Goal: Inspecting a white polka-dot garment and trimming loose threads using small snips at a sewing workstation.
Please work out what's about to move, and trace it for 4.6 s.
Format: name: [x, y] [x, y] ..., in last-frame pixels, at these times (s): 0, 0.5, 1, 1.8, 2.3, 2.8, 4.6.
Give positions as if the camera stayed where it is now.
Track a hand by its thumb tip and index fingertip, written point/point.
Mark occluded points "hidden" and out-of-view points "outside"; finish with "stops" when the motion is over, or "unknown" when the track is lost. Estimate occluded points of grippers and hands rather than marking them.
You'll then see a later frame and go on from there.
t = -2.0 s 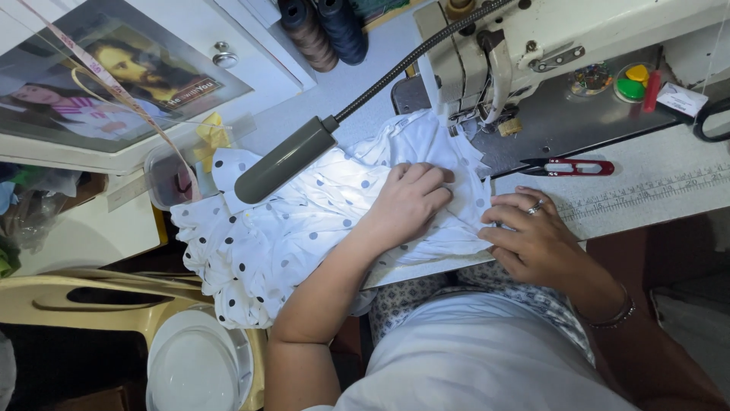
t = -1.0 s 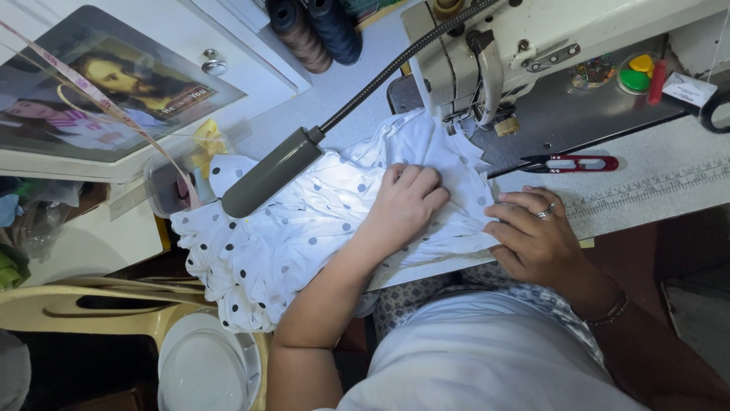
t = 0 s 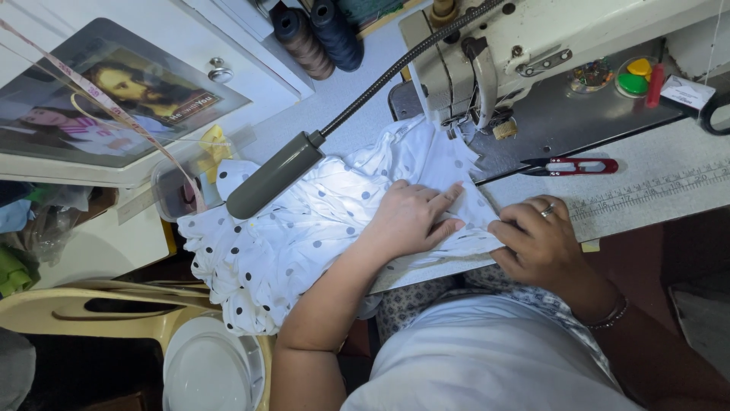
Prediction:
left hand: [461, 221]/[461, 189] [445, 221]/[450, 207] [443, 217]/[457, 209] [458, 232]/[469, 217] [458, 234]/[469, 208] [462, 227]/[465, 205] [462, 237]/[473, 191]
right hand: [501, 235]/[491, 227] [465, 249]/[447, 239] [503, 236]/[489, 232] [490, 223]/[492, 211] [498, 213]/[484, 193] [494, 211]/[488, 191] unknown

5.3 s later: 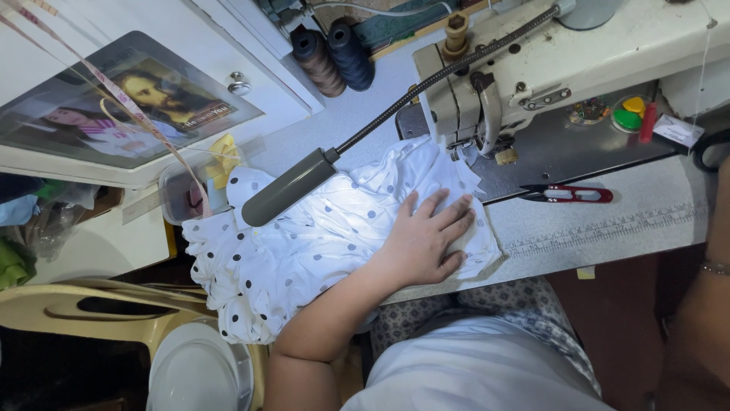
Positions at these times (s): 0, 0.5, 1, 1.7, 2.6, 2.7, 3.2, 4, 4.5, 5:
white polka-dot garment: [331, 233] [330, 237] [330, 238] [324, 233] [318, 225] stops
left hand: [458, 255]/[473, 214] [463, 262]/[472, 218] [461, 260]/[470, 224] [450, 246]/[460, 209] [440, 220]/[447, 193] [439, 220]/[446, 195] [438, 209]/[434, 197] [430, 221]/[445, 207] [426, 211]/[440, 199] [421, 201]/[422, 204]

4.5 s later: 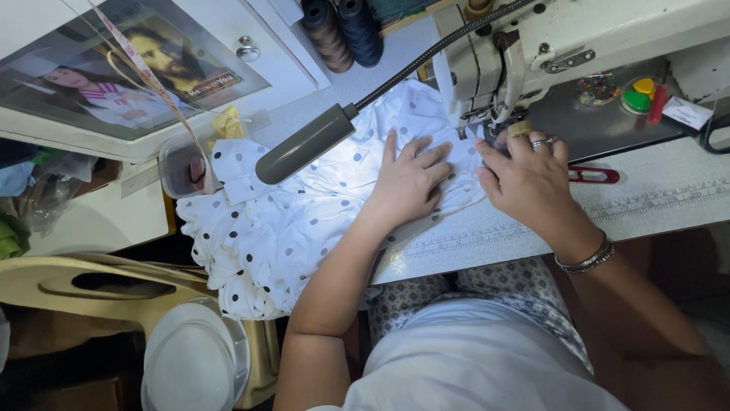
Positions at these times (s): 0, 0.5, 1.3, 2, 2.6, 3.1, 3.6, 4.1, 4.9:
left hand: [434, 187]/[449, 175] [430, 176]/[430, 178] [446, 181]/[443, 166] [459, 191]/[453, 197] [455, 213]/[467, 201] [457, 220]/[469, 201] [464, 220]/[470, 180] [463, 223]/[468, 181] [415, 170]/[406, 161]
right hand: [483, 169]/[483, 147] [493, 171]/[475, 154] [494, 168]/[475, 163] [494, 173]/[475, 160] [490, 165]/[479, 156] [493, 170]/[480, 166] [498, 179]/[483, 173] [504, 188]/[486, 178] [504, 191]/[486, 176]

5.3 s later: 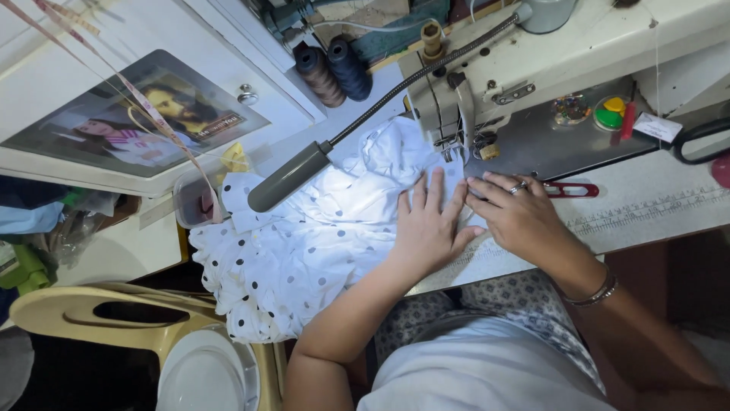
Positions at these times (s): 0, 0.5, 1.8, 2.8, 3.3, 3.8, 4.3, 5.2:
red thread snips: [561, 190] [541, 191] [466, 168] stops
left hand: [482, 230]/[463, 183] [479, 234]/[451, 185] [472, 238]/[456, 191] stops
right hand: [486, 216]/[468, 203] [554, 196]/[544, 180] [473, 171]/[467, 161] [472, 175]/[461, 158] [472, 173]/[461, 160] [471, 171]/[463, 160] [470, 166]/[473, 165] [471, 169]/[462, 155]

